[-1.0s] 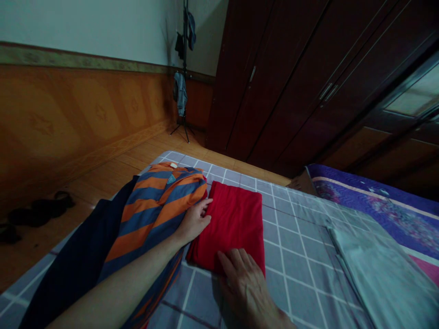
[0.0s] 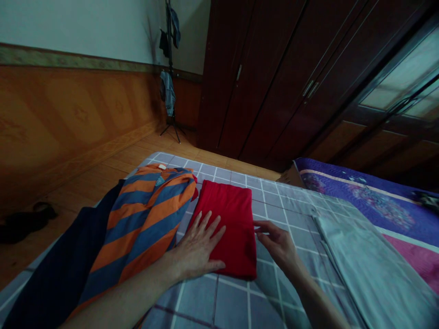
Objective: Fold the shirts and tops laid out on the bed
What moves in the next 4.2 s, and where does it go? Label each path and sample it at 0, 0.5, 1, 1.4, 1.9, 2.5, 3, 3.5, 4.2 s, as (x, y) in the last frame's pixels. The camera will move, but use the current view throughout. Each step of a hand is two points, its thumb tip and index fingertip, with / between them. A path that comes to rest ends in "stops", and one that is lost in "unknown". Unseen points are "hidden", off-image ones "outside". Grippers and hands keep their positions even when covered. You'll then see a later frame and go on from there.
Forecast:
left hand: (221, 267)/(227, 228) (234, 307)/(249, 270) (231, 314)/(250, 275) (231, 319)/(250, 274) (230, 314)/(248, 273) outside/(249, 276) (235, 271)/(243, 266) (252, 222)/(248, 204) (221, 213)/(221, 197)
right hand: (254, 233)/(248, 225) (232, 234)/(226, 216) (229, 208)/(231, 191) (213, 204)/(214, 187) (197, 226)/(198, 202) (197, 196)/(205, 180) (238, 253)/(235, 232) (236, 255)/(235, 231) (235, 260)/(235, 233)

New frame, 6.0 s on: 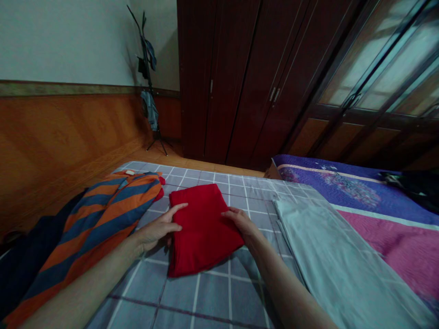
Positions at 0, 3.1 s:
folded red shirt: (202, 227) (267, 214)
orange and blue striped shirt: (99, 218) (72, 231)
left hand: (185, 228)/(189, 205) (145, 194)/(146, 195)

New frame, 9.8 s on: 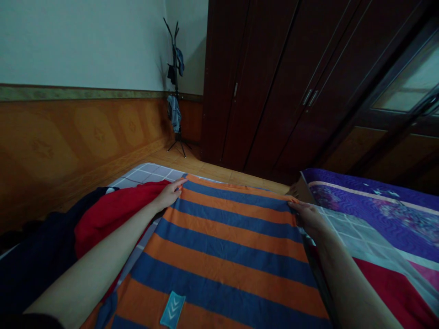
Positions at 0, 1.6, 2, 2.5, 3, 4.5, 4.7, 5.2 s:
left hand: (184, 192)/(190, 180) (195, 178)/(193, 174) (194, 185)/(194, 177) (201, 185)/(200, 179) (200, 212)/(204, 197) (163, 276)/(171, 249) (199, 260)/(199, 228) (198, 251)/(195, 222)
right hand: (285, 204)/(283, 208) (287, 207)/(284, 207) (284, 205)/(284, 197) (274, 210)/(270, 210) (262, 211)/(263, 201) (257, 212)/(259, 199) (255, 215)/(256, 201) (235, 226)/(234, 208)

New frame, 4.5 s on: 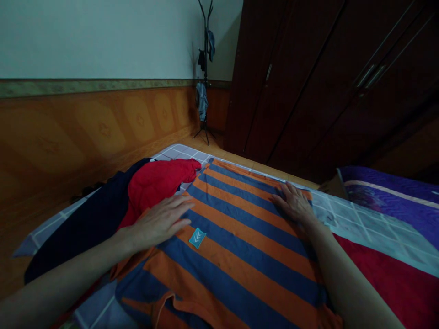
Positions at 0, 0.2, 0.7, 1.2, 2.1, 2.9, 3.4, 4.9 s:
orange and blue striped shirt: (233, 242) (233, 242) (233, 242) (233, 242) (233, 242) (233, 242) (233, 242) (225, 236)
left hand: (190, 220)/(195, 206) (216, 220)/(218, 197) (216, 214)/(214, 194) (216, 214)/(215, 195) unknown
right hand: (273, 195)/(278, 185) (272, 197)/(274, 186) (250, 202)/(251, 188) (225, 198)/(228, 185) (214, 173)/(220, 165) (275, 192)/(281, 186) (298, 216)/(304, 211) (301, 321)/(304, 293)

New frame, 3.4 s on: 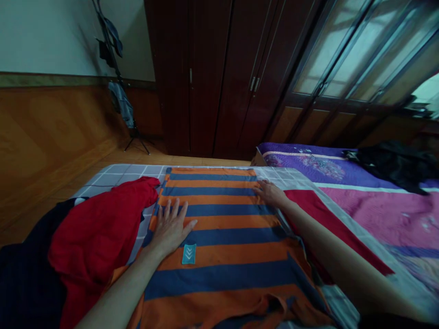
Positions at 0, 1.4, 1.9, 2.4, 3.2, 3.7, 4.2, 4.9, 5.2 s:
left hand: (194, 221)/(186, 203) (189, 223)/(184, 205) (189, 223)/(184, 206) (234, 283)/(240, 249) outside outside outside (283, 325)/(293, 314) outside/(295, 325)
right hand: (253, 190)/(255, 185) (282, 256)/(276, 238) (301, 268)/(293, 257) unknown

